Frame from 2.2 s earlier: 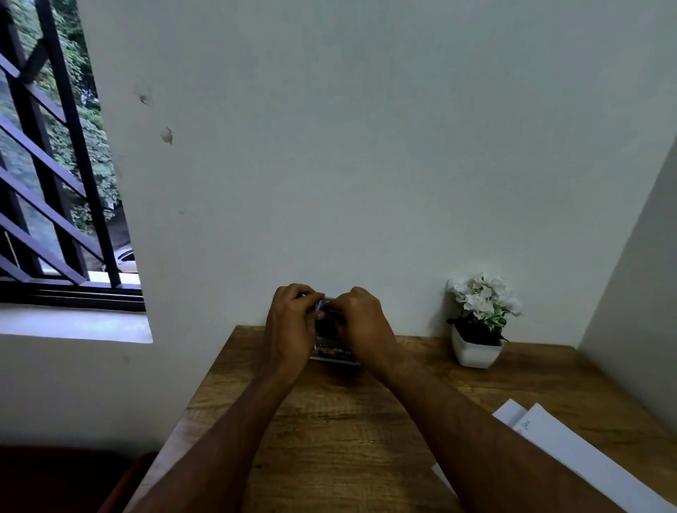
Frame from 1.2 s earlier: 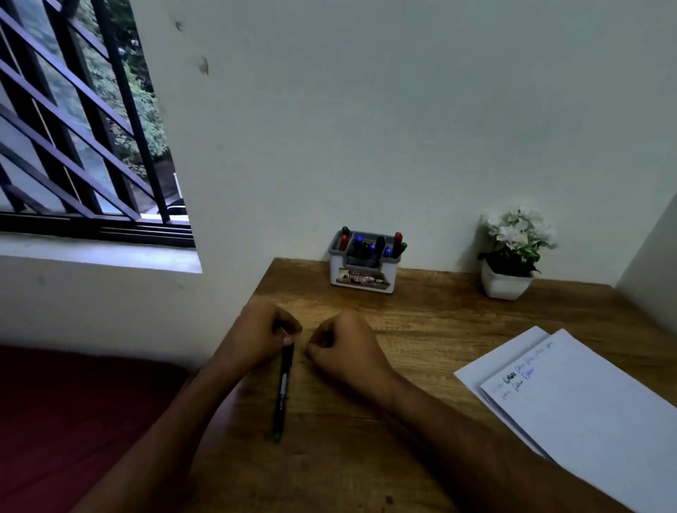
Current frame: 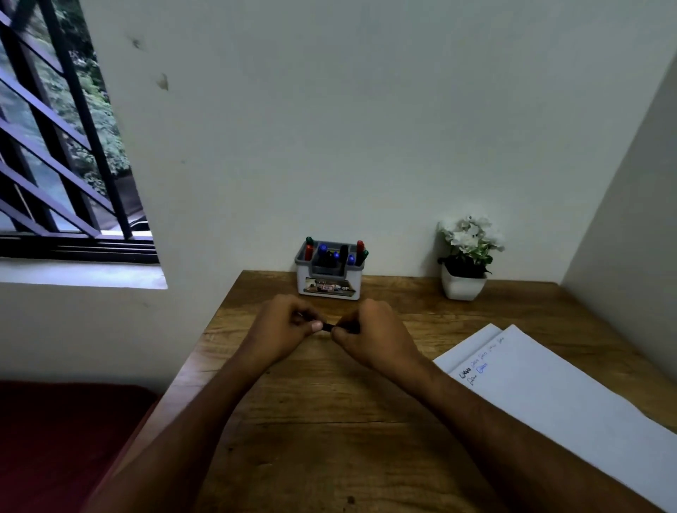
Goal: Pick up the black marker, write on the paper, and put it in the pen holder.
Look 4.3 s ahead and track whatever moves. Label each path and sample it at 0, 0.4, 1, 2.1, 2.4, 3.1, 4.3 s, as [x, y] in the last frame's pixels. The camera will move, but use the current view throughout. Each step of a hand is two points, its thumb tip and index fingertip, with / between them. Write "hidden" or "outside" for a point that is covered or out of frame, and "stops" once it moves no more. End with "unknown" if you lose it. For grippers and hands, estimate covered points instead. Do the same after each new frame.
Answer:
black marker with green end: [334, 328] [385, 324] [435, 323] [558, 319] [549, 347] [532, 348] [534, 349]
black marker cap: [313, 322] [358, 318] [383, 329] stops
left hand: [320, 322]/[326, 316] [367, 322]/[376, 317] [384, 329]/[393, 322] [465, 359]/[478, 336] [463, 364]/[482, 341] stops
right hand: [333, 326]/[335, 327] [380, 323]/[398, 348] [429, 324]/[423, 325] [532, 328]/[532, 335] [515, 349]/[508, 343] [497, 365]/[495, 361] [498, 362]/[496, 359]

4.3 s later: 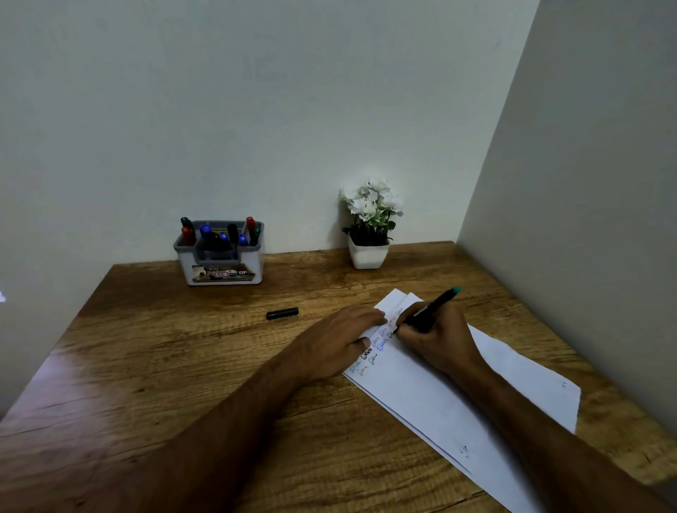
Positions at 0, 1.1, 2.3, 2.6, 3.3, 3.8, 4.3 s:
black marker with green end: [427, 311] [433, 303] [366, 297] [363, 296] [355, 294] [343, 292] [252, 264]
black marker cap: [282, 313] [282, 313] [285, 305] [291, 303] [306, 300] [300, 295] [219, 249]
left hand: [367, 336]/[383, 312] [365, 334]/[380, 308] [279, 307]/[291, 295] [287, 306]/[297, 291] [310, 301]/[324, 288] [289, 293]/[304, 281] [222, 256]/[218, 238]
right hand: [399, 328]/[396, 326] [407, 315]/[405, 316] [345, 296]/[339, 293] [341, 295]/[335, 294] [333, 293]/[336, 292] [324, 288]/[331, 299] [265, 275]/[261, 263]

